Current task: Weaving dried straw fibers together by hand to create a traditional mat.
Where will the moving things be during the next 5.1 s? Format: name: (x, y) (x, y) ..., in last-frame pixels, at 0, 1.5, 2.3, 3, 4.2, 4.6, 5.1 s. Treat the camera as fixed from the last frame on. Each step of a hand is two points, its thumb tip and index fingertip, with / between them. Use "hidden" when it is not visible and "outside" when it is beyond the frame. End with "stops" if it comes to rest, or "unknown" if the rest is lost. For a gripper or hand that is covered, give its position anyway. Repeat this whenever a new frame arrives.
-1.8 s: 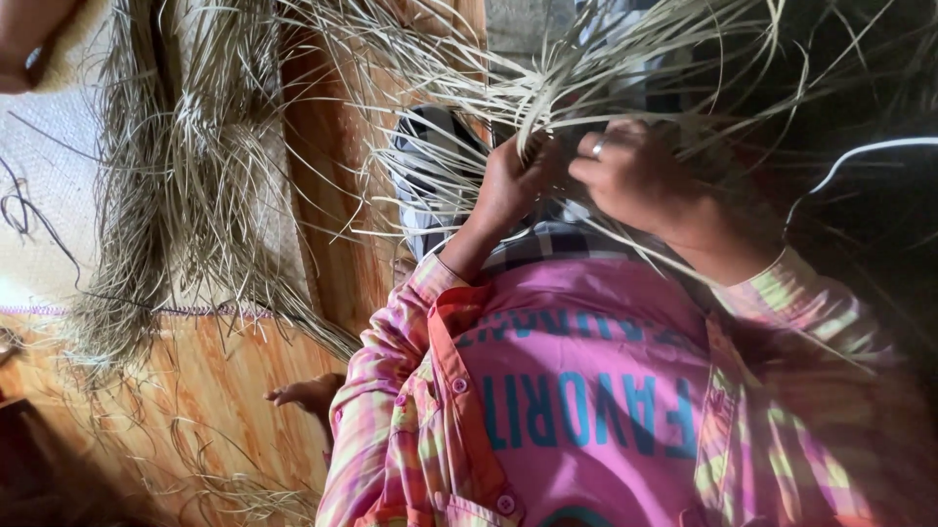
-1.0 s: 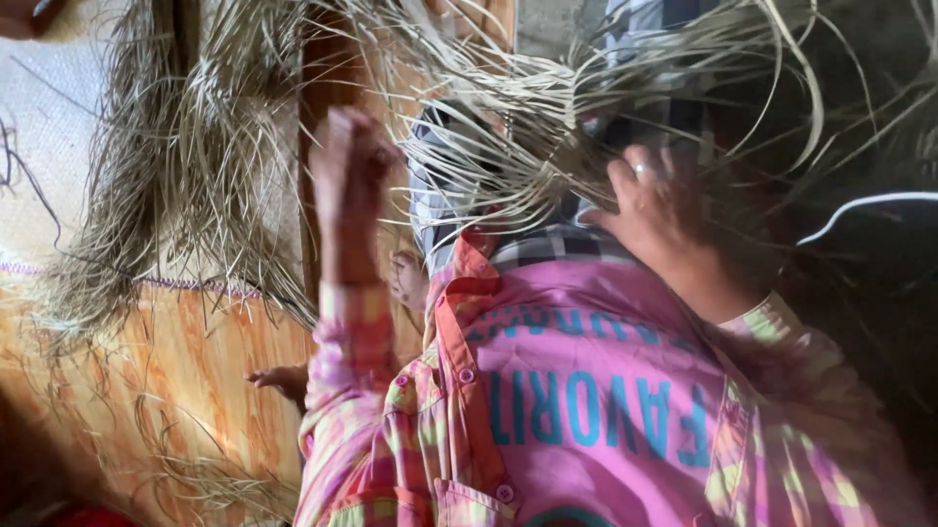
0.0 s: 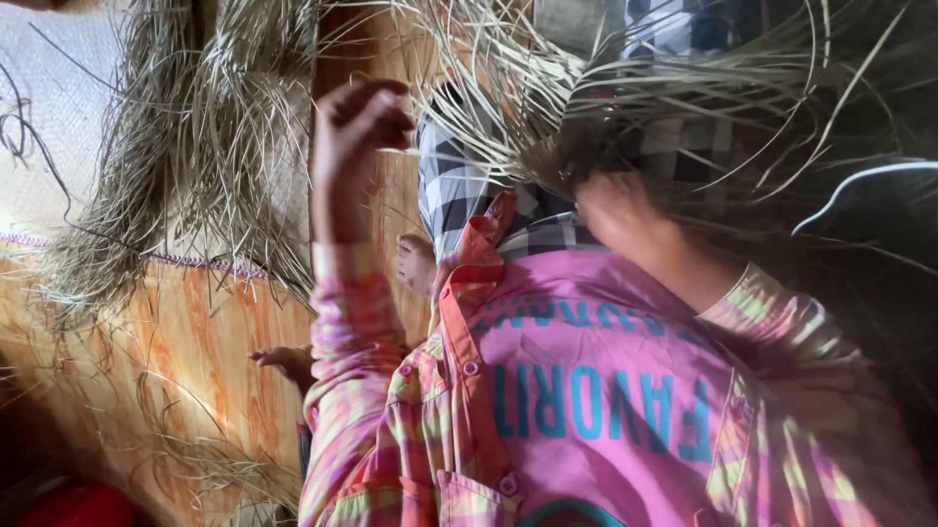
partly woven straw mat with loose fiber ends: (569, 114) (591, 114) (564, 112) (564, 118) (566, 120) (569, 112) (587, 116)
left hand: (403, 104)/(417, 101) (561, 124)/(559, 132) (543, 159)/(547, 140) (557, 173)/(558, 179) (563, 174)/(570, 163) (561, 178)/(562, 171) (566, 174)/(569, 171)
right hand: (588, 202)/(592, 204) (436, 286)/(430, 275) (574, 121)/(559, 100) (578, 135)/(569, 78) (578, 136)/(565, 128) (560, 165)/(566, 152) (566, 162)/(569, 158)

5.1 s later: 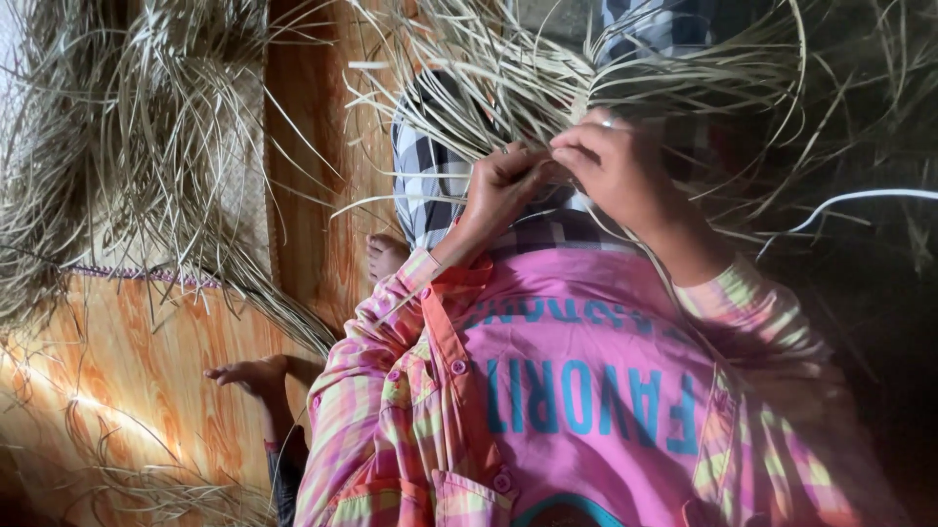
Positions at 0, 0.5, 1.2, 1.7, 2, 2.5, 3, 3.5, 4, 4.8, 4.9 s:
left hand: (552, 167)/(554, 164) (554, 173)/(554, 173) (564, 168)/(565, 168) (563, 181)/(569, 174) (562, 175)/(565, 173) (570, 183)/(565, 183) (569, 167)/(563, 177) (577, 177)/(569, 179) (581, 187)/(571, 192) (584, 178)/(579, 174) (587, 176)/(575, 174)
right hand: (553, 155)/(556, 151) (558, 202)/(563, 195) (575, 186)/(581, 185) (599, 143)/(590, 121) (590, 121)/(604, 123) (566, 160)/(579, 154) (598, 193)/(603, 172) (578, 194)/(578, 187) (576, 173)/(585, 164) (582, 194)/(604, 196) (587, 180)/(603, 180)

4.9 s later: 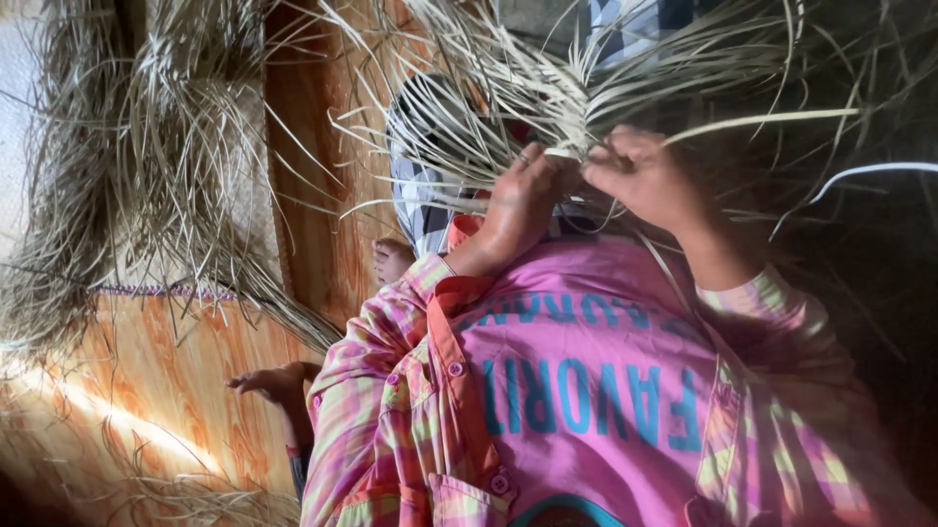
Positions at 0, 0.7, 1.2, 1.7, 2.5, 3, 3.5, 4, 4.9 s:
partly woven straw mat with loose fiber ends: (569, 117) (567, 122) (570, 118) (584, 114) (585, 118) (588, 116) (589, 116) (588, 123) (596, 120)
left hand: (575, 174)/(564, 173) (575, 179)/(559, 182) (566, 175)/(559, 180) (573, 176)/(570, 177) (576, 173)/(565, 175) (581, 188)/(567, 192) (582, 183)/(574, 184) (583, 173)/(568, 179) (575, 181)/(574, 183)
right hand: (578, 178)/(594, 177) (580, 168)/(593, 162) (579, 202)/(587, 195) (560, 187)/(581, 189) (616, 188)/(630, 189) (566, 173)/(575, 161) (597, 184)/(612, 170) (590, 193)/(604, 175) (615, 167)/(630, 147)

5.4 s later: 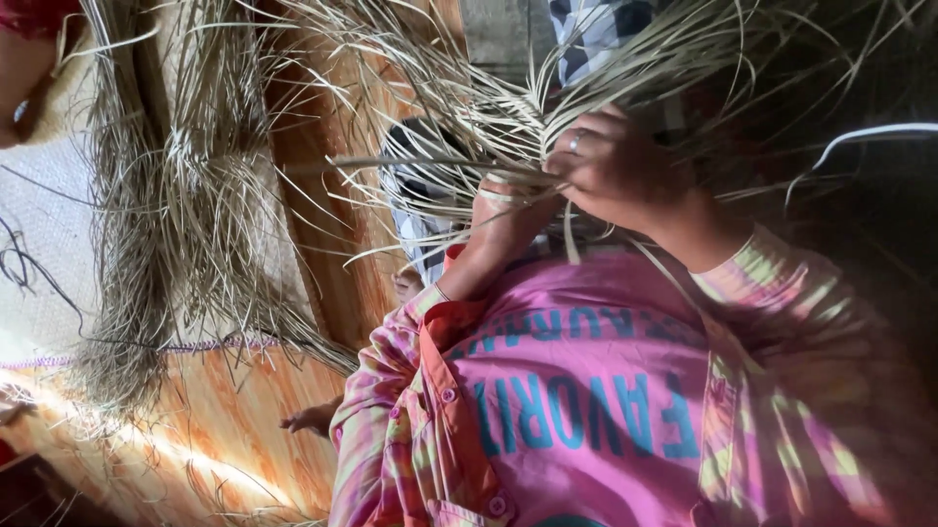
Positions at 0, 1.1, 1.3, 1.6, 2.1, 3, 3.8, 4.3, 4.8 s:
partly woven straw mat with loose fiber ends: (539, 126) (536, 121) (544, 107) (534, 125) (518, 140) (518, 122) (519, 128) (517, 127) (511, 130)
left hand: (565, 177)/(551, 185) (545, 134)/(542, 140) (551, 129)/(543, 134) (516, 105)/(510, 106) (327, 124)/(329, 105) (479, 176)/(484, 172) (472, 160)/(475, 149) (485, 165)/(486, 157) (273, 60)/(245, 39)
right hand: (553, 164)/(559, 168) (620, 221)/(672, 175) (563, 315)/(542, 299) (562, 197)/(565, 174) (570, 176)/(567, 151) (515, 170)/(524, 165) (512, 165)/(518, 169) (512, 174)/(512, 170) (511, 176)/(517, 184)

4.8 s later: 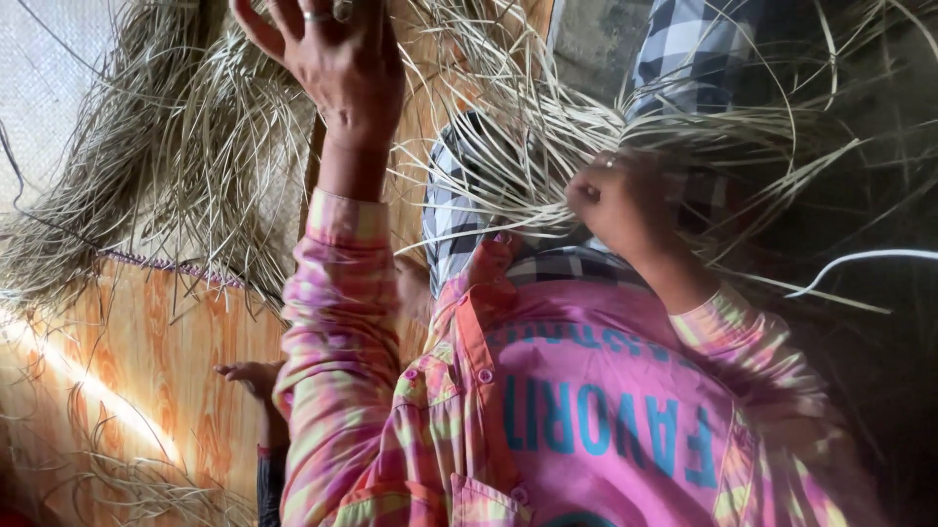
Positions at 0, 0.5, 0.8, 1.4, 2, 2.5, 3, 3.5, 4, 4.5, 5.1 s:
partly woven straw mat with loose fiber ends: (594, 146) (597, 143) (602, 141) (584, 144) (603, 148) (605, 138) (600, 131) (588, 148) (594, 140) (538, 127) (554, 137)
left hand: outside (576, 185)/(571, 173) (568, 162)/(567, 159) (544, 193)/(543, 180) (570, 191)/(563, 190) (601, 169)/(588, 169) (605, 167)/(589, 139) (562, 260)/(541, 261) (579, 169)/(581, 156) (440, 34)/outside (443, 113)/(426, 124)
right hand: (580, 187)/(585, 196) (577, 188)/(587, 186) (584, 188)/(587, 183) (604, 147)/(600, 135) (631, 157)/(628, 147) (602, 168)/(600, 160) (558, 196)/(567, 200) (590, 173)/(585, 163) (602, 171)/(613, 161) (614, 155)/(614, 146) (544, 250)/(572, 152)

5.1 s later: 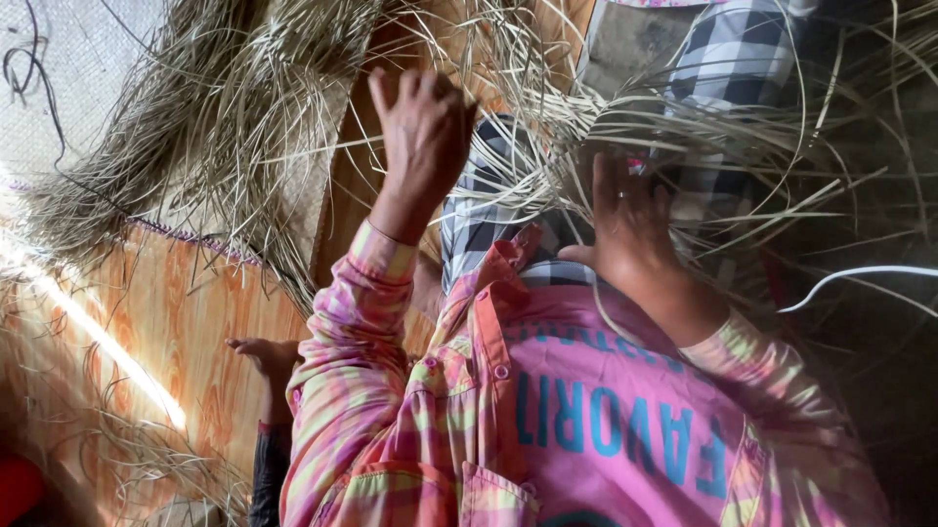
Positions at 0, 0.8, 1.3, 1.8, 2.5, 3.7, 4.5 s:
partly woven straw mat with loose fiber ends: (586, 141) (612, 145) (618, 129) (625, 143) (613, 139) (622, 143) (580, 144)
left hand: (480, 105)/(462, 115) (606, 222)/(605, 219) (612, 161)/(621, 156) (361, 74)/(370, 47) (585, 180)/(592, 171) (579, 207)/(568, 195) (471, 159)/(442, 185)
right hand: (564, 252)/(605, 156) (613, 184)/(616, 166) (632, 160)/(630, 162) (632, 171)/(634, 169) (610, 179)/(617, 178) (641, 145)/(630, 110) (595, 178)/(588, 139)

